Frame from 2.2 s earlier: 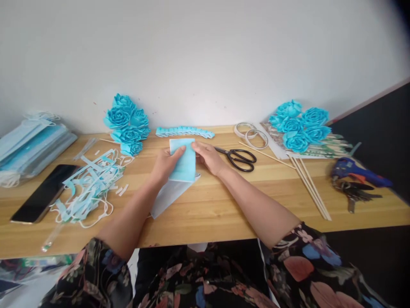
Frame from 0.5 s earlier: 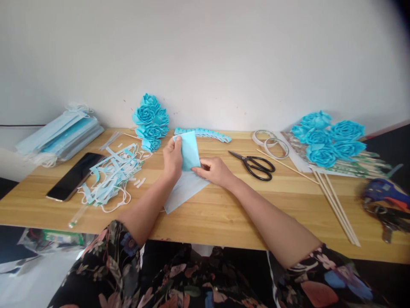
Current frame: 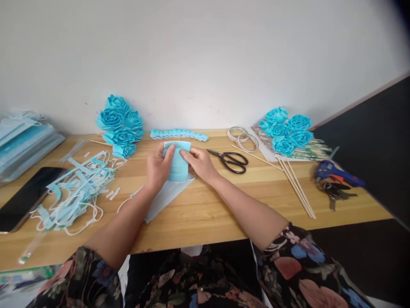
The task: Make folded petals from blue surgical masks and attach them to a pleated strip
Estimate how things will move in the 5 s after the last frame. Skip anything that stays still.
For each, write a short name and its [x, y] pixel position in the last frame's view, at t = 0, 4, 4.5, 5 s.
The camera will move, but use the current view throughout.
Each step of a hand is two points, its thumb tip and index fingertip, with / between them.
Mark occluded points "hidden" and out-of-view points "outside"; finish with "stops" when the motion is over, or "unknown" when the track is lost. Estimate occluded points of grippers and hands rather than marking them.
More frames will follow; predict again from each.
folded blue mask fabric: [178, 161] hidden [161, 146] [151, 145]
black-handled scissors: [227, 159] [226, 160] [211, 159] [190, 178]
right hand: [180, 151]/[185, 160] [232, 163]/[227, 156] [207, 153]/[196, 150] [189, 162]/[168, 179]

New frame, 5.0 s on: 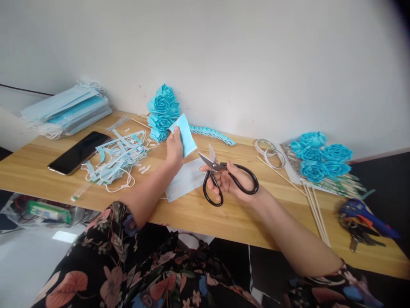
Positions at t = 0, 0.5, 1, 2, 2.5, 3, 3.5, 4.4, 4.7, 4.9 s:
folded blue mask fabric: [185, 136] [191, 139] [193, 140] stops
black-handled scissors: [223, 174] [218, 175] [216, 175] [220, 173] [215, 177] stops
left hand: [176, 124]/[182, 131] [182, 126]/[186, 134] [185, 127]/[188, 136] [186, 125]/[190, 131] [183, 126]/[187, 137] [184, 126]/[187, 138] [188, 130]/[191, 138] [186, 128]/[186, 139] stops
right hand: [226, 159]/[200, 169] [223, 165]/[198, 169] [221, 168]/[200, 167] [217, 169]/[206, 166] [211, 175]/[201, 169] [223, 170]/[199, 172] [223, 167]/[199, 170] [219, 167]/[203, 170] [220, 166]/[202, 170] [226, 166]/[200, 170]

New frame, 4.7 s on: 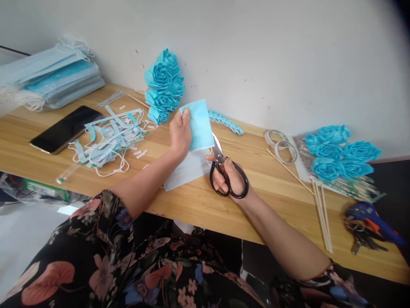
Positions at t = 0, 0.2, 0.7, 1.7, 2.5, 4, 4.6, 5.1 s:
folded blue mask fabric: [198, 125] [198, 125] [203, 131] [206, 126] [202, 120] [204, 123] [208, 126] [213, 130]
black-handled scissors: [224, 167] [223, 168] [224, 168] [228, 164] [225, 166] [229, 166] [229, 166] [234, 164]
left hand: [189, 106]/[189, 120] [190, 106]/[189, 121] [198, 112]/[199, 120] [206, 112]/[206, 119] [204, 110]/[203, 116] [209, 115]/[205, 112] [213, 120]/[208, 120] [215, 119]/[218, 128]
right hand: [228, 157]/[206, 160] [235, 158]/[203, 160] [236, 156]/[204, 160] [237, 152]/[209, 157] [234, 157]/[205, 158] [235, 154]/[218, 161] [233, 154]/[216, 161] [238, 151]/[221, 159]

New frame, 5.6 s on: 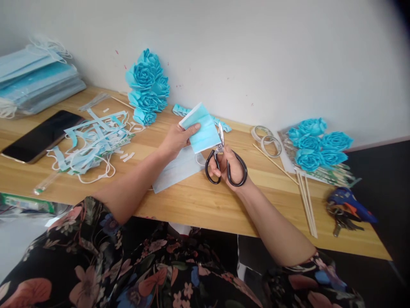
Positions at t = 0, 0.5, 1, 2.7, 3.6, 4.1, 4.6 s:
folded blue mask fabric: [201, 128] [199, 128] [199, 127] [200, 125] [213, 132] [215, 130] [208, 129]
left hand: [203, 125]/[200, 125] [204, 123]/[203, 121] [208, 128]/[209, 127] [203, 130]/[198, 124] unknown
right hand: [226, 143]/[215, 160] [229, 145]/[214, 159] [225, 148]/[207, 149] [237, 142]/[214, 154] [239, 135]/[225, 161] [241, 134]/[227, 163] [246, 148]/[227, 173]

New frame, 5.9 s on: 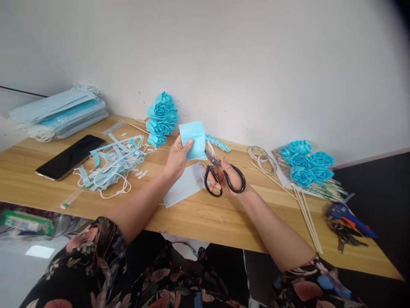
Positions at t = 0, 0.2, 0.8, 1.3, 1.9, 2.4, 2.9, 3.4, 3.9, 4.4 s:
folded blue mask fabric: [194, 141] [196, 143] [199, 145] [202, 148] [201, 148] [195, 149] [195, 151] [198, 152] stops
left hand: [196, 139]/[194, 134] [197, 141]/[195, 135] [202, 145]/[198, 137] [207, 150]/[203, 143] [207, 150]/[204, 143] [198, 142]/[197, 144] [199, 143]/[196, 147] [203, 145]/[198, 151] stops
right hand: [224, 156]/[211, 181] [224, 160]/[202, 172] [227, 159]/[212, 179] [227, 159]/[208, 167] [228, 159]/[207, 159] [225, 165]/[202, 159] [224, 164]/[200, 165] [225, 162]/[202, 168] [225, 162]/[202, 165] [224, 163]/[202, 164]

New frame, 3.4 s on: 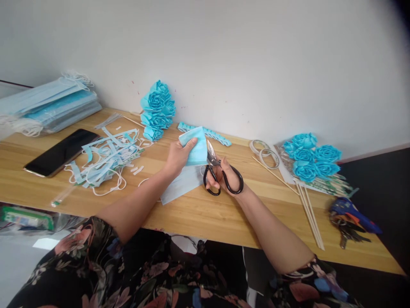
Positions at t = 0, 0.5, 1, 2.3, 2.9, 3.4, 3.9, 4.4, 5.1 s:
folded blue mask fabric: [195, 146] [197, 146] [196, 148] [195, 147] [195, 150] [198, 154] stops
right hand: [225, 157]/[200, 163] [224, 157]/[200, 160] [223, 157]/[200, 159] [219, 161]/[201, 153] [221, 161]/[198, 161] [224, 158]/[201, 158] [223, 157]/[205, 157] [221, 158]/[204, 152] [226, 160]/[200, 158]

